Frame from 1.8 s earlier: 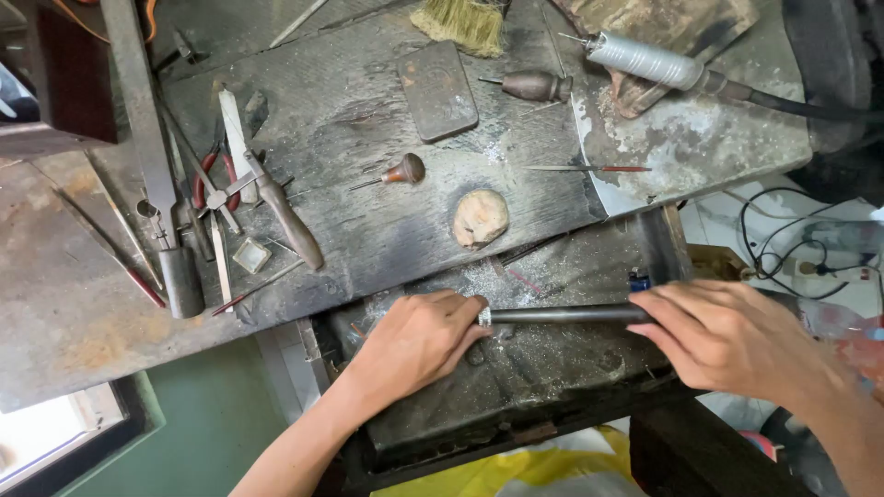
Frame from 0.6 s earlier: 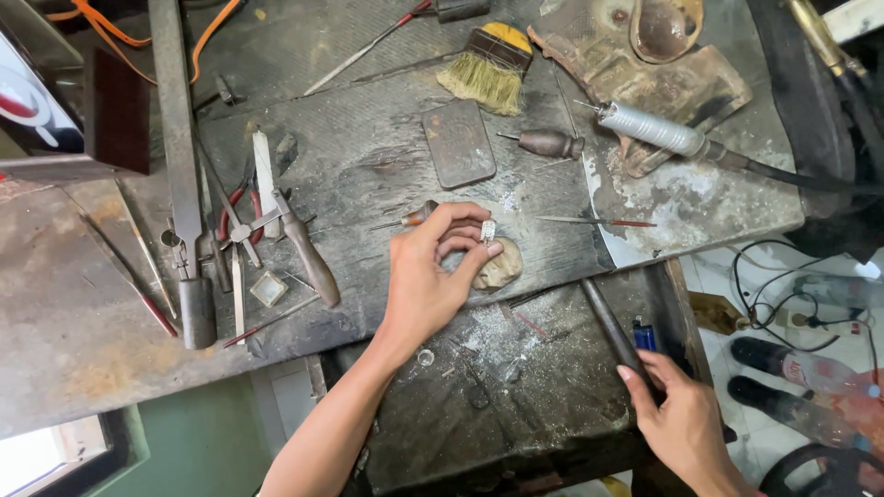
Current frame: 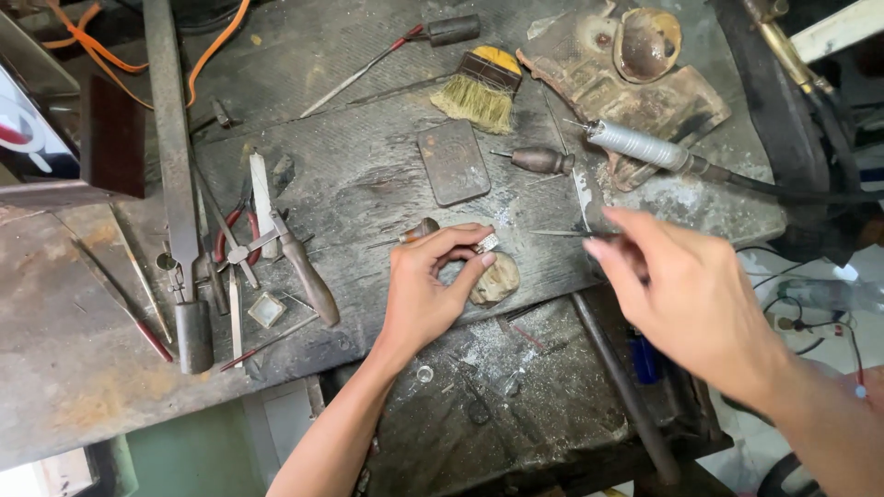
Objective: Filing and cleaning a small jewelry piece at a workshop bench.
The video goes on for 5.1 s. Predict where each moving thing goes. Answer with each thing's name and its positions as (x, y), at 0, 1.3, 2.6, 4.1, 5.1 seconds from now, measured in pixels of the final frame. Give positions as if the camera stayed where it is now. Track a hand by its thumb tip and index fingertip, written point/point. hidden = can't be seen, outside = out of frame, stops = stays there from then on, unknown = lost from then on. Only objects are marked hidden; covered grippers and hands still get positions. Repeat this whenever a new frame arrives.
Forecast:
small silver ring: (488, 243) (498, 241) (523, 273) (405, 224) (435, 242)
flat-blade tool with dark cylindrical handle: (447, 32) (580, 216) (577, 266) (535, 103) (535, 103)
needle file with red handle: (583, 233) (583, 233) (583, 233) hidden (520, 221)
left hand: (490, 257)/(492, 236) (512, 256)/(501, 230) (543, 293)/(526, 264) (425, 236)/(403, 224) (458, 253)/(430, 245)
right hand: (595, 253)/(602, 213) (586, 227)/(564, 166) (554, 271)/(542, 263) (556, 229)/(545, 210) (538, 228)/(526, 223)

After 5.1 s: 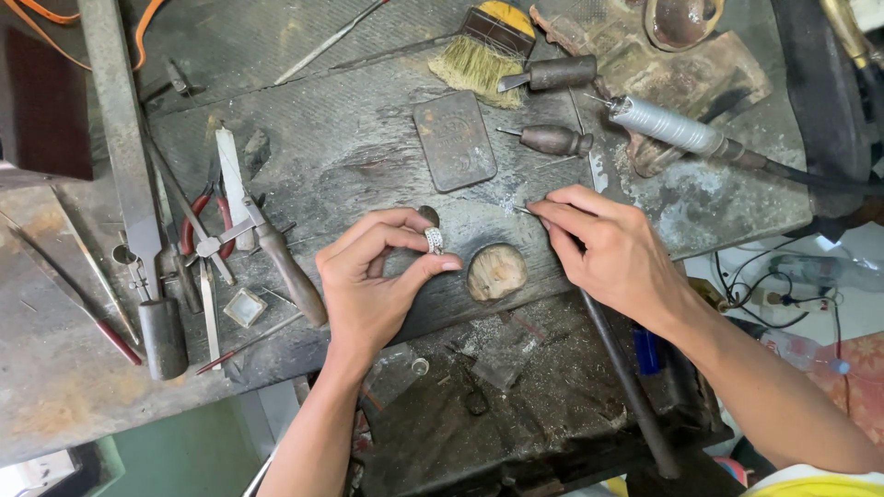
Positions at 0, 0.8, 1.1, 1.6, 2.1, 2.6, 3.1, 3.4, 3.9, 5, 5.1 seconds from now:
small silver ring: (434, 240) (524, 249) (525, 259) (524, 259) (521, 259) (522, 258) (520, 258) (520, 258) (519, 255) (529, 260) (530, 263)
flat-blade tool with dark cylindrical handle: (552, 73) (552, 73) (552, 73) (552, 73) (552, 73) (552, 73) (552, 73) (552, 73) (552, 73) (600, 235) (600, 261)
needle file with red handle: (528, 211) (566, 233) (551, 259) (532, 258) (527, 258) (528, 257) (528, 258) (559, 234) hidden hidden hidden
left hand: (460, 253)/(428, 245) (544, 263)/(527, 236) (543, 265)/(526, 254) (532, 266)/(531, 254) (531, 266)/(526, 256) (531, 265)/(526, 258) (534, 267)/(527, 255) (540, 267)/(527, 254) (536, 269)/(524, 244) (543, 273)/(531, 253) (544, 273)/(531, 260)
right hand: (548, 220)/(534, 213) (592, 241)/(573, 228) (579, 268)/(558, 253) (569, 275)/(541, 252) (568, 275)/(535, 253) (570, 275)/(532, 253) (558, 269)/(534, 252) (590, 237)/(567, 228) (579, 189)/(569, 165) (579, 259)/(547, 220) (583, 274)/(553, 237)

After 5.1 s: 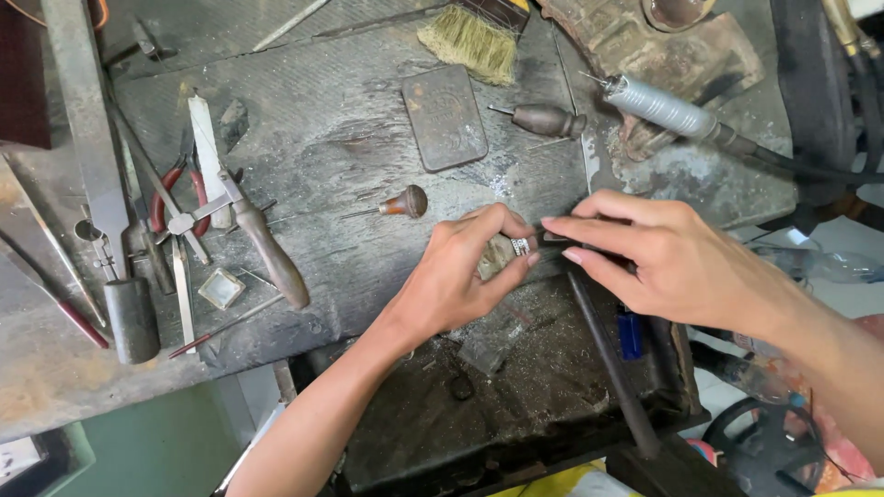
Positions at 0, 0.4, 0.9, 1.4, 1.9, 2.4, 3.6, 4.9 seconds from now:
flat-blade tool with dark cylindrical handle: (591, 246) (584, 251) (584, 248) (583, 250) (587, 256) (577, 253) (575, 260) (559, 238)
right hand: (574, 258)/(544, 221) (555, 251)/(547, 238) (551, 242)/(543, 239) (547, 244)/(540, 239) (551, 245)/(544, 244) (555, 252)/(547, 242) (555, 256)/(537, 244) (548, 240)/(577, 248)

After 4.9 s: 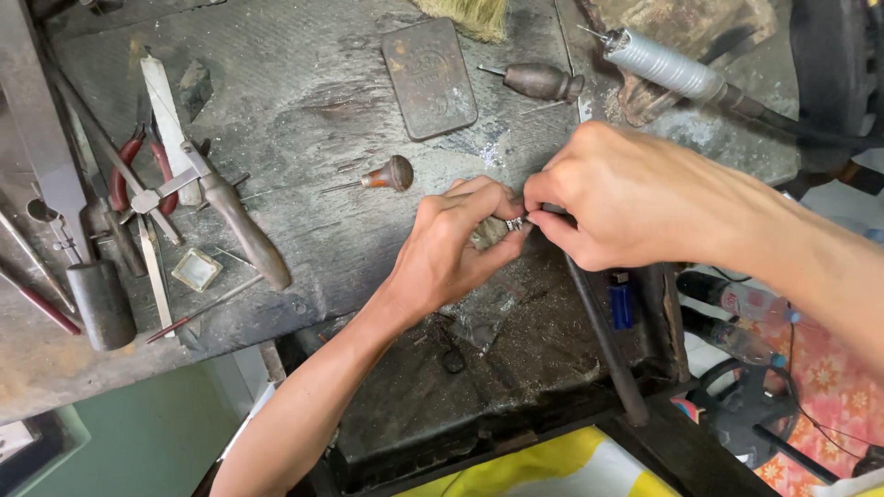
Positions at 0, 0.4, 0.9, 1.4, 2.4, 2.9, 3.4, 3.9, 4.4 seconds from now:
flat-blade tool with dark cylindrical handle: (555, 211) (568, 231) (581, 229) (582, 227) (534, 223) (530, 220) (557, 230) (573, 227) (577, 234)
right hand: (544, 213)/(574, 221) (555, 226)/(549, 222) (550, 221)/(535, 205) (545, 219)/(530, 212) (543, 225)/(553, 228) (542, 221)/(573, 226) (545, 232)/(546, 230) (544, 227)/(540, 219) (545, 224)/(536, 210)

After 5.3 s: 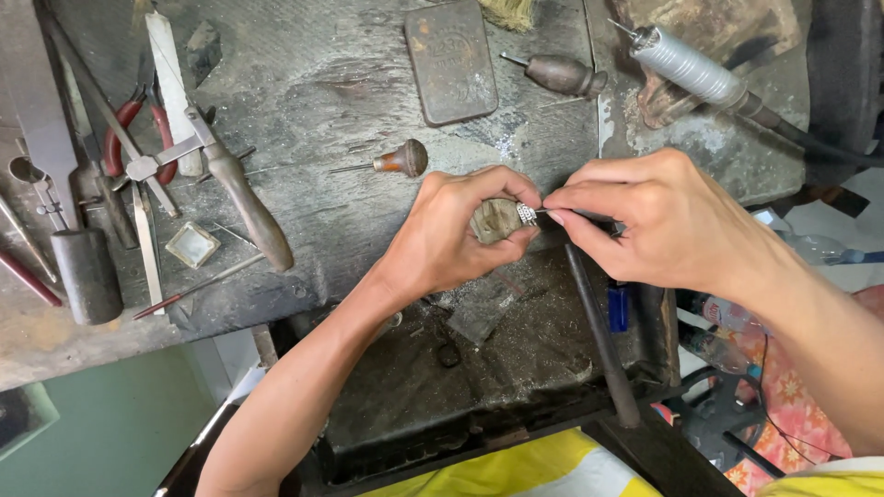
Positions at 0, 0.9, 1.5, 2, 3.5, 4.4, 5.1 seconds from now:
flat-blade tool with dark cylindrical handle: (588, 218) (575, 226) (543, 213) (552, 214) (586, 229) (570, 228) (569, 198)
right hand: (555, 212)/(550, 209) (555, 217)/(558, 212) (551, 215)/(581, 217) (553, 224)/(555, 219) (556, 217)/(553, 211) (552, 219)/(556, 217) (558, 213)/(589, 226)

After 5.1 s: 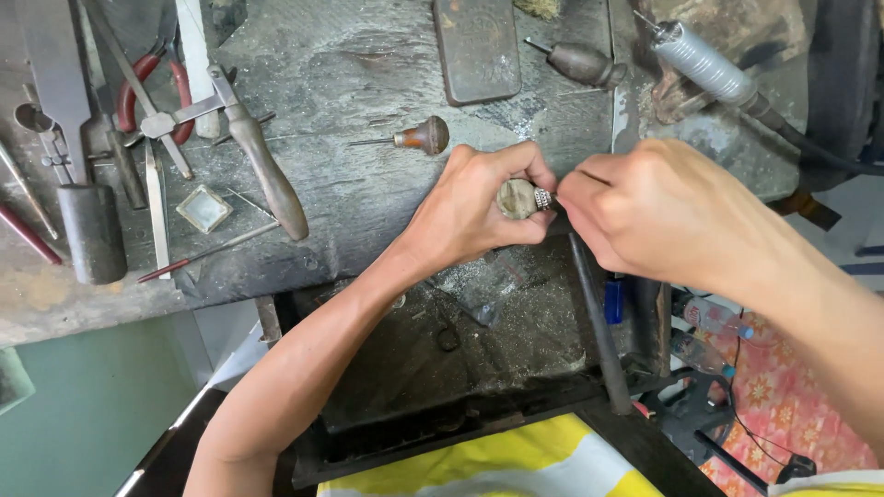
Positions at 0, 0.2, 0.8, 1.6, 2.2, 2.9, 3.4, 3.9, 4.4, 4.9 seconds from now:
flat-blade tool with dark cylindrical handle: (587, 181) (578, 203) (555, 196) (602, 208) (599, 200) (554, 199) (566, 202) (579, 206) (556, 195) hidden
left hand: (544, 221)/(546, 194) (541, 221)/(542, 194) (542, 221)/(528, 196) (542, 219)/(549, 193) (542, 221)/(543, 195) (540, 225)/(533, 195) (531, 233)/(528, 198) (543, 222)/(541, 198) (542, 223)/(539, 194) (538, 218)/(535, 191)
right hand: (575, 195)/(605, 209) (573, 207)/(581, 213) (572, 195)/(585, 199) (580, 200)/(570, 191) (572, 197)/(567, 197) (570, 192)/(598, 206) (587, 209)/(591, 208) (578, 206)/(576, 206) (572, 194)/(601, 203) (580, 182)/(598, 190)

